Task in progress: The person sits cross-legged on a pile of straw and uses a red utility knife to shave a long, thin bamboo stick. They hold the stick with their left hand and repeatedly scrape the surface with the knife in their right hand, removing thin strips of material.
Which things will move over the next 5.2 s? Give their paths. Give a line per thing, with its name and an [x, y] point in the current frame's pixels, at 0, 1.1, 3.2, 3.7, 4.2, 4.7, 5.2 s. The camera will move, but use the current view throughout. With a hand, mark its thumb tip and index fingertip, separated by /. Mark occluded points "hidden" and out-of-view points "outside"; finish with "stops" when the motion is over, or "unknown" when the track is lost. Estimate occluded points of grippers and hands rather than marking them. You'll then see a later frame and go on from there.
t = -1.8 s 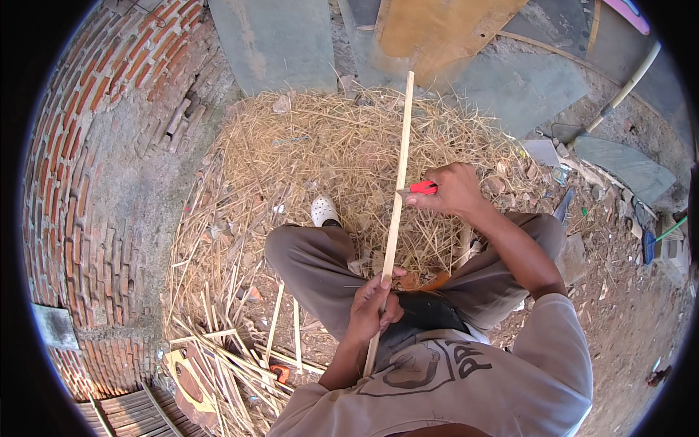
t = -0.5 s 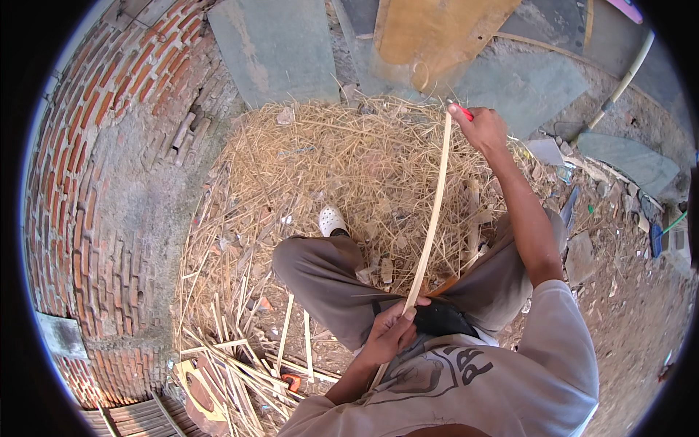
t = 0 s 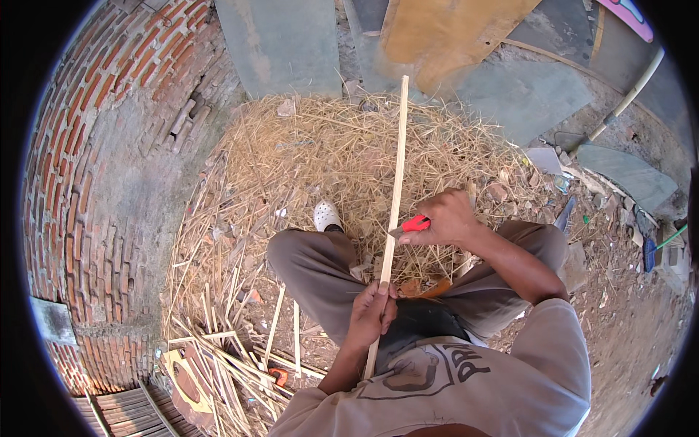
long thin bamboo stick: [392, 227] [393, 231] [418, 240] [392, 229] [399, 217] [396, 224] [406, 235]
red utility knife: [417, 223] [418, 200] [469, 123] [427, 183] [412, 203] [429, 189] [450, 156]
left hand: [381, 285]/[394, 295] [392, 287]/[393, 298] [398, 303]/[412, 300] [383, 290]/[378, 264] [383, 297]/[378, 265] [389, 289]/[383, 262] [390, 304]/[390, 277]
right hand: [402, 245]/[430, 222] [404, 213]/[435, 195] [438, 133]/[463, 145] [409, 195]/[441, 184] [398, 208]/[426, 202] [409, 211]/[443, 199] [426, 170]/[457, 169]

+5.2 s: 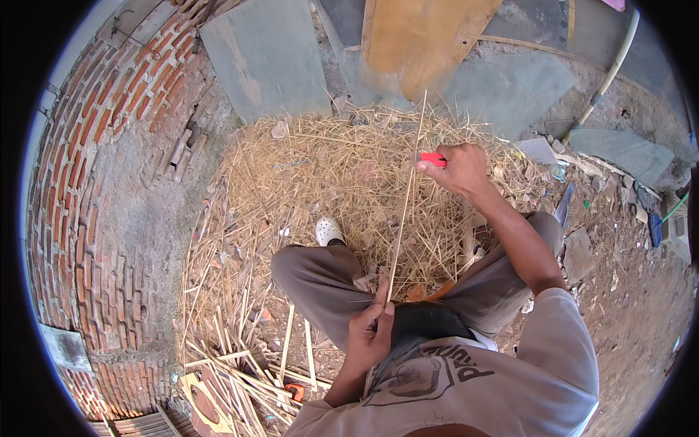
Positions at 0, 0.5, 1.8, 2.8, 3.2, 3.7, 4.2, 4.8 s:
long thin bamboo stick: [399, 240] [420, 251] [431, 249] [396, 239] [392, 242] [393, 243] [405, 245] [408, 250]
red utility knife: [435, 160] [479, 114] [482, 105] [425, 165] [414, 219] [421, 190] [438, 153] [447, 123]
left hand: [390, 308]/[386, 281] [394, 323]/[393, 297] [405, 324]/[405, 296] [388, 309]/[397, 283] [384, 309]/[390, 283] [390, 315]/[389, 284] [396, 315]/[397, 285] [398, 321]/[403, 293]
right hand: [412, 176]/[444, 171] [459, 103]/[473, 127] [456, 97]/[477, 120] [410, 168]/[440, 166] [398, 223]/[430, 205] [404, 200]/[434, 190] [418, 158]/[446, 156] [435, 115]/[460, 131]

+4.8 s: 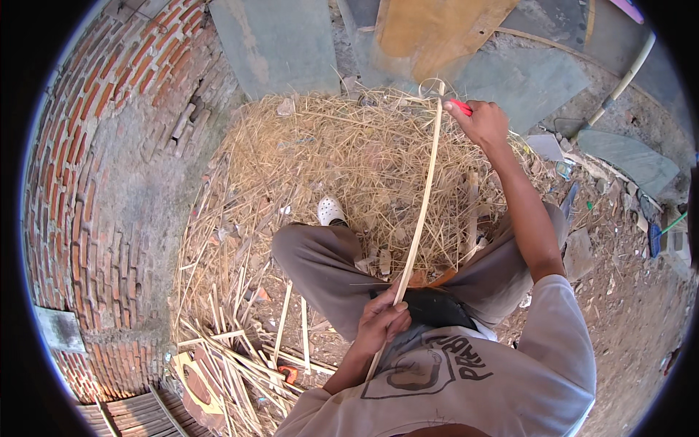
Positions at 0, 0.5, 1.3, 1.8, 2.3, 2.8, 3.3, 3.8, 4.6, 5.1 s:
long thin bamboo stick: [417, 234] [395, 224] [396, 218] [401, 225] [406, 224] [413, 228] [446, 235] [407, 222] [406, 225] [429, 234]
red utility knife: [462, 108] [420, 194] [427, 187] [425, 191] [438, 155] [444, 140] [498, 95] [442, 155] [432, 183] [472, 107]
left hand: [404, 307]/[410, 277] [383, 290]/[396, 264] [379, 285]/[400, 264] [387, 292]/[403, 271] [391, 295]/[404, 273] [404, 303]/[412, 279] [408, 311]/[420, 289] [387, 293]/[393, 262] [396, 307]/[396, 276] [408, 314]/[410, 281]
right hand: [451, 99]/[473, 118] [406, 203]/[432, 186] [410, 209]/[439, 188] [410, 197]/[441, 183] [416, 170]/[447, 164] [425, 143]/[453, 145] [478, 79]/[490, 109] [419, 176]/[448, 169] [415, 188]/[447, 180] [450, 108]/[472, 118]

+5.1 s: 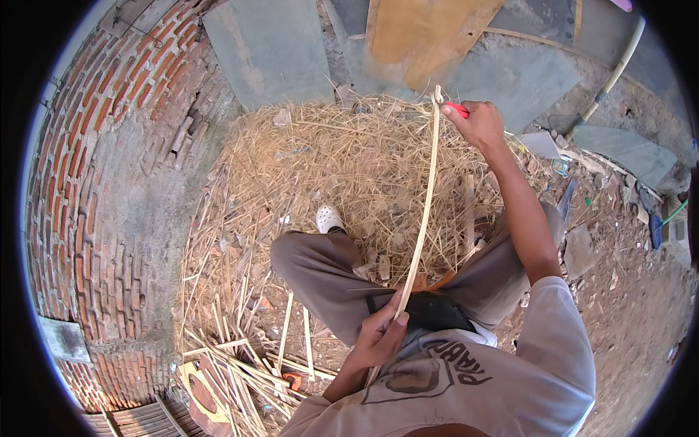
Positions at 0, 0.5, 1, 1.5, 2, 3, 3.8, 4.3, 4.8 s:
long thin bamboo stick: [421, 238] [387, 225] [412, 209] [395, 210] [391, 217] [412, 232] [297, 193] [291, 152] [332, 175]
red utility knife: [460, 110] [470, 101] [448, 137] [425, 183] [417, 184] [440, 138] [444, 141] [418, 192] [446, 147]
left hand: [403, 317]/[403, 285] [375, 304]/[384, 277] [400, 268]/[409, 252] [394, 234]/[405, 231] [392, 248]/[397, 240] [406, 270]/[411, 260] [318, 218]/[332, 209] [279, 152]/[299, 151] [332, 170]/[344, 163]
right hand: [437, 112]/[461, 121] [470, 87]/[470, 121] [422, 139]/[433, 152] [411, 195]/[439, 184] [399, 207]/[431, 179] [421, 145]/[449, 147] [428, 131]/[448, 151] [399, 196]/[413, 199] [427, 136]/[436, 158]

